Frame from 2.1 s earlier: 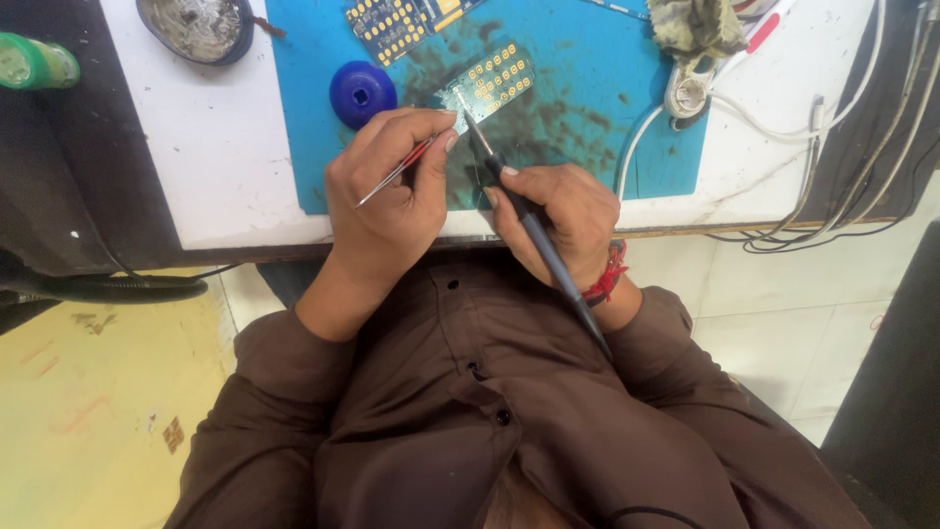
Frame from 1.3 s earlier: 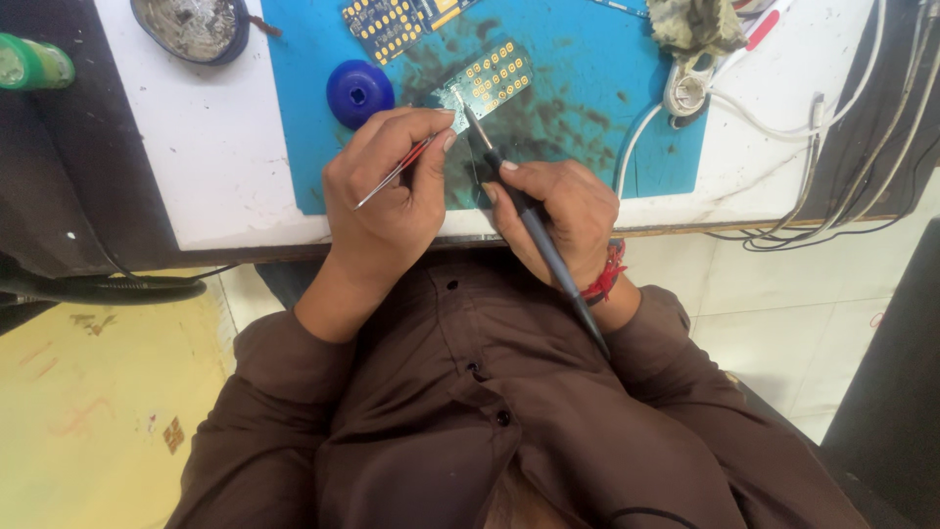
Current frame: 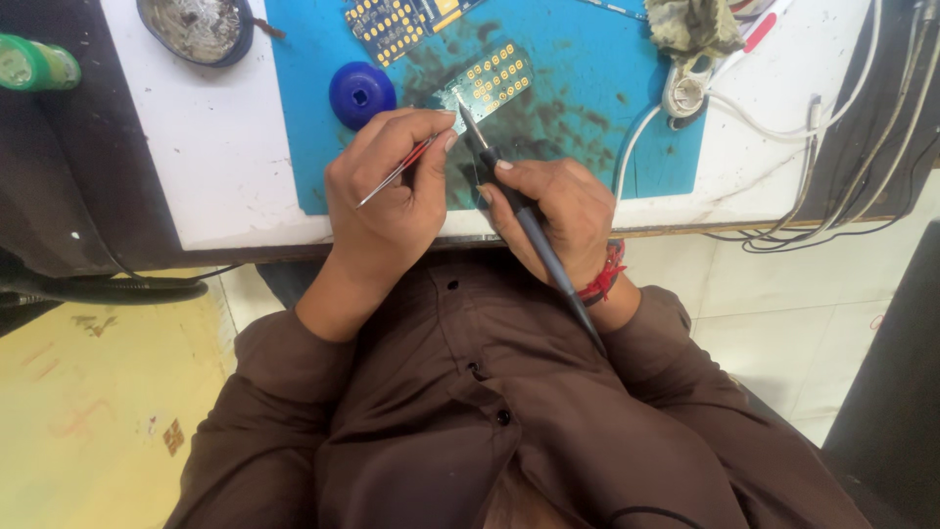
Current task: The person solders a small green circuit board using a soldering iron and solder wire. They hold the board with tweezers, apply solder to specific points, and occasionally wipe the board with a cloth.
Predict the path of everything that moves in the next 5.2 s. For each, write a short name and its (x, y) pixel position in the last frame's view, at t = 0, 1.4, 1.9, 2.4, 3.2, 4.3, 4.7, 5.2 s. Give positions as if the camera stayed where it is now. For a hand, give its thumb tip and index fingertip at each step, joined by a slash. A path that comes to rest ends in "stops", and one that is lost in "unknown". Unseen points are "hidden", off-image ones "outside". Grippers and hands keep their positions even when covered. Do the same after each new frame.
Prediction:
red and silver tweezers: (402, 168) (272, 351) (346, 349) (345, 292) (605, 97) stops
stained cloth: (692, 26) (692, 26) (692, 26) (692, 26) (751, 24) (484, 158) (609, 143) (522, 157)
left hand: (448, 132)/(444, 120) (314, 333)/(326, 295) (402, 333)/(391, 313) (409, 286)/(411, 279) (453, 158)/(417, 113) (450, 152)/(425, 110) (451, 152)/(426, 108) (454, 153)/(429, 102)

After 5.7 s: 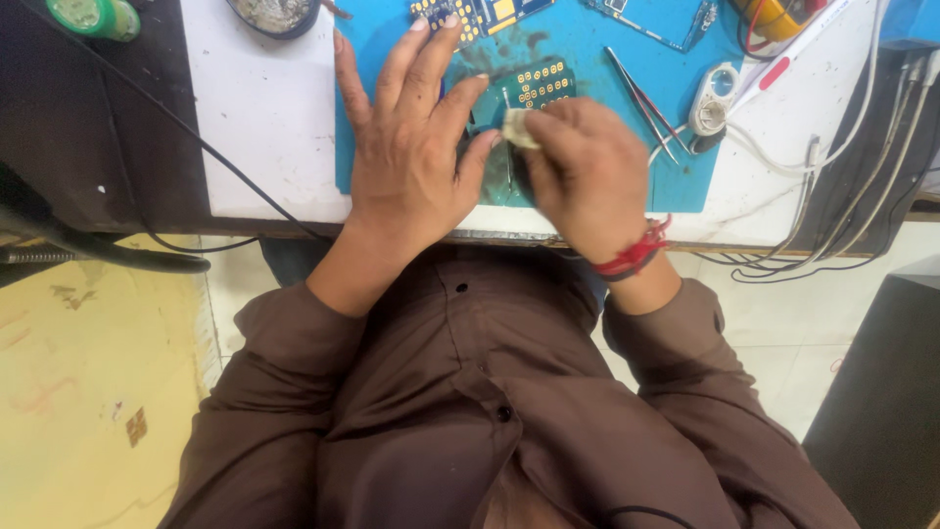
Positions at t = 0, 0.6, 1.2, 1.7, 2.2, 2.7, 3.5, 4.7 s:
green circuit board: (520, 97) (514, 98) (516, 95) (515, 91) (512, 89) (514, 96) (512, 78) (517, 86)
stained cloth: (521, 129) (505, 126) (512, 121) (504, 119) (501, 96) (497, 128) (595, 148) (511, 117)
left hand: (488, 138)/(475, 88) (484, 134)/(474, 82) (485, 132)/(479, 80) (484, 135)/(480, 85) (483, 138)/(476, 95) (479, 136)/(471, 92) (491, 136)/(462, 71) (491, 145)/(471, 94)
right hand: (533, 142)/(527, 124) (521, 136)/(503, 115) (523, 138)/(504, 108) (518, 142)/(499, 111) (519, 136)/(498, 108) (518, 142)/(498, 116) (600, 140)/(599, 146) (517, 134)/(514, 109)

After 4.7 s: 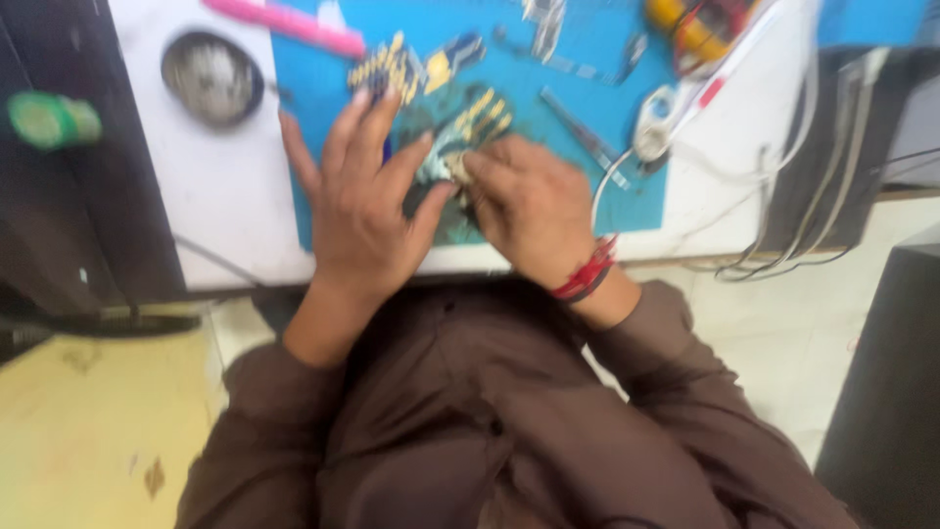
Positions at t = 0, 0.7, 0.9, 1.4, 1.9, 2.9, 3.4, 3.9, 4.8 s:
red and silver tweezers: (585, 138) (585, 138) (585, 138) (585, 138) (585, 138) (585, 138) (620, 130) (540, 156) (532, 157)
green circuit board: (464, 135) (448, 152) (458, 137) (481, 130) (483, 115) (475, 116) stops
stained cloth: (458, 166) (443, 178) (447, 164) (476, 167) (467, 137) (661, 21) (635, 17) stops
left hand: (448, 190)/(424, 146) (436, 210)/(410, 165) (443, 200)/(418, 153) (460, 175)/(440, 127) (459, 171)/(437, 123) (465, 165)/(429, 118) (469, 165)/(435, 125) (469, 165)/(436, 124) (461, 167)/(435, 129)
right hand: (467, 180)/(460, 159) (459, 210)/(441, 181) (463, 198)/(446, 168) (480, 174)/(464, 146) (478, 170)/(467, 144) (607, 105)/(629, 68) (577, 117)/(587, 100) (506, 139)/(508, 120) (495, 142)/(501, 127)

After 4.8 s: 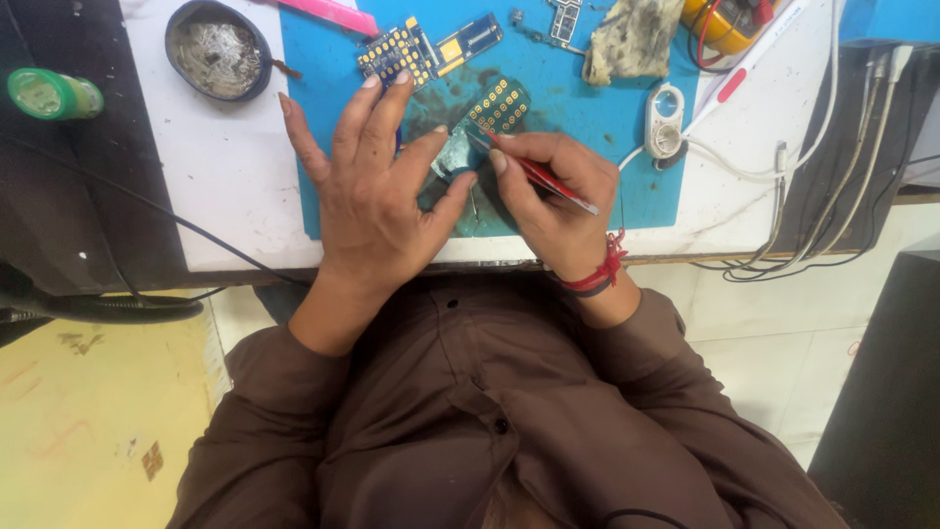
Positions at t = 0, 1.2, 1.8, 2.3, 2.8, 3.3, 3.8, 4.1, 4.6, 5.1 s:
black soldering iron: hidden hidden hidden hidden hidden hidden hidden hidden (554, 225) (539, 240)
red and silver tweezers: (536, 173) (540, 183) (538, 185) (540, 183) (547, 193) (459, 289) (182, 419) (149, 450) (343, 174) (365, 169)
right hand: (499, 157)/(505, 143) (499, 164)/(504, 152) (498, 166)/(503, 154) (498, 164)/(504, 154) (503, 161)/(514, 153) (455, 294)/(466, 234) unknown

